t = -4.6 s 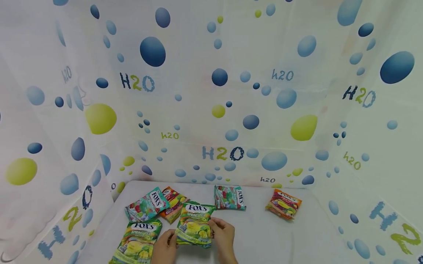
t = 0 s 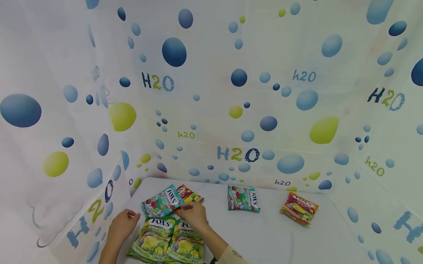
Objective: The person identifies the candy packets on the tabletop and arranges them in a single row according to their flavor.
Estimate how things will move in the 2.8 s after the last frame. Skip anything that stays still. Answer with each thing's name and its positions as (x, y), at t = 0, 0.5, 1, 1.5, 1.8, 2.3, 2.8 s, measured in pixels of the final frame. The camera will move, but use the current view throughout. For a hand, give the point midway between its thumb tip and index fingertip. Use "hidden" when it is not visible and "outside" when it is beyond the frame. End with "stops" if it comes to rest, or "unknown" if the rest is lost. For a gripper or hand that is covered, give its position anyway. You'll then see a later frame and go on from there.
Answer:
left hand: (132, 215) (136, 206) (140, 204) (140, 202) (140, 203) (138, 201) (138, 199)

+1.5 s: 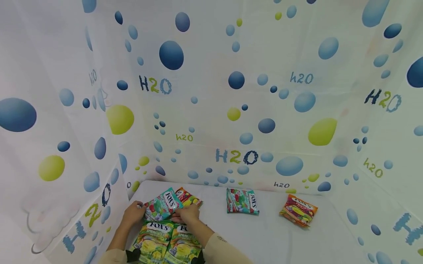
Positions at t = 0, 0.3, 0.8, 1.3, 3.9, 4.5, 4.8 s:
teal Fox's candy packet: (163, 205) (163, 205) (162, 205) (161, 203) (168, 197) (173, 195) (176, 195)
left hand: (138, 205) (138, 206) (136, 205) (136, 202) (143, 203) (148, 196) (152, 198)
right hand: (171, 209) (170, 209) (170, 209) (170, 207) (174, 197) (182, 195) (187, 196)

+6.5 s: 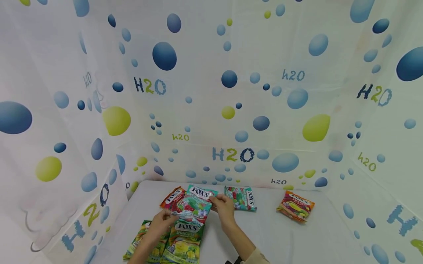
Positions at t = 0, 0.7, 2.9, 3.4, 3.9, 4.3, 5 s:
teal Fox's candy packet: (196, 204) (207, 216) (218, 243) (218, 244) (219, 244) stops
left hand: (172, 215) (184, 230) unknown
right hand: (206, 197) (217, 204) (226, 232) (226, 234) (231, 230) (240, 222) (250, 207)

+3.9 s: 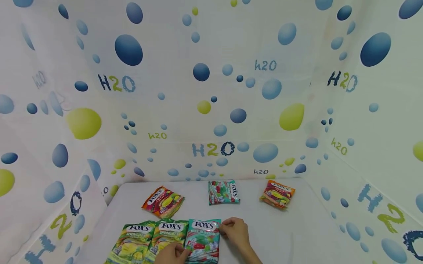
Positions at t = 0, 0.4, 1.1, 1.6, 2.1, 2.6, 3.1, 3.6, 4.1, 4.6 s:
left hand: (183, 253) (188, 228) (200, 202) (203, 198) (204, 193) (205, 191) (203, 192) (206, 190) stops
right hand: (216, 225) (224, 216) (234, 200) (235, 201) (234, 199) (234, 198) (233, 199) (235, 195) (238, 192) (239, 190)

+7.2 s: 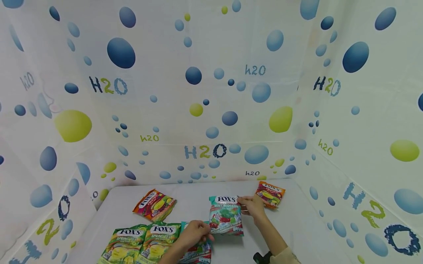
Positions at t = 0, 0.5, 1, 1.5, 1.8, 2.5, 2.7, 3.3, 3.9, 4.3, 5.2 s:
teal Fox's candy packet: (226, 215) (227, 224) (227, 229) (227, 234) (227, 237) (224, 240) (224, 241) (224, 244) (219, 239) stops
left hand: (206, 231) (208, 240) (208, 248) (209, 252) (208, 255) (209, 256) (209, 257) (209, 256) (199, 240) (179, 224) (142, 215)
right hand: (233, 199) (232, 204) (232, 210) (233, 215) (233, 217) (234, 220) (234, 221) (234, 220) (233, 210) (223, 205) (194, 202)

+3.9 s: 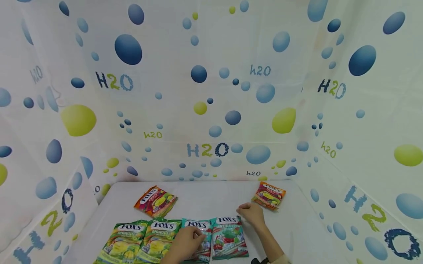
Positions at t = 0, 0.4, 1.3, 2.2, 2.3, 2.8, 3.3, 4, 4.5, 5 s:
red-orange Fox's candy packet: (156, 202) (156, 202) (156, 202) (157, 202) (157, 202) (157, 202) (159, 202) (161, 197) (164, 194) (168, 194)
left hand: (199, 238) (180, 221) (144, 211) (140, 208) (139, 207) (141, 207) (144, 206) (146, 199) (148, 193) (151, 192)
right hand: (233, 209) (224, 203) (195, 200) (173, 197) (170, 197) (168, 198) (170, 201) (172, 196) (174, 193) (176, 196)

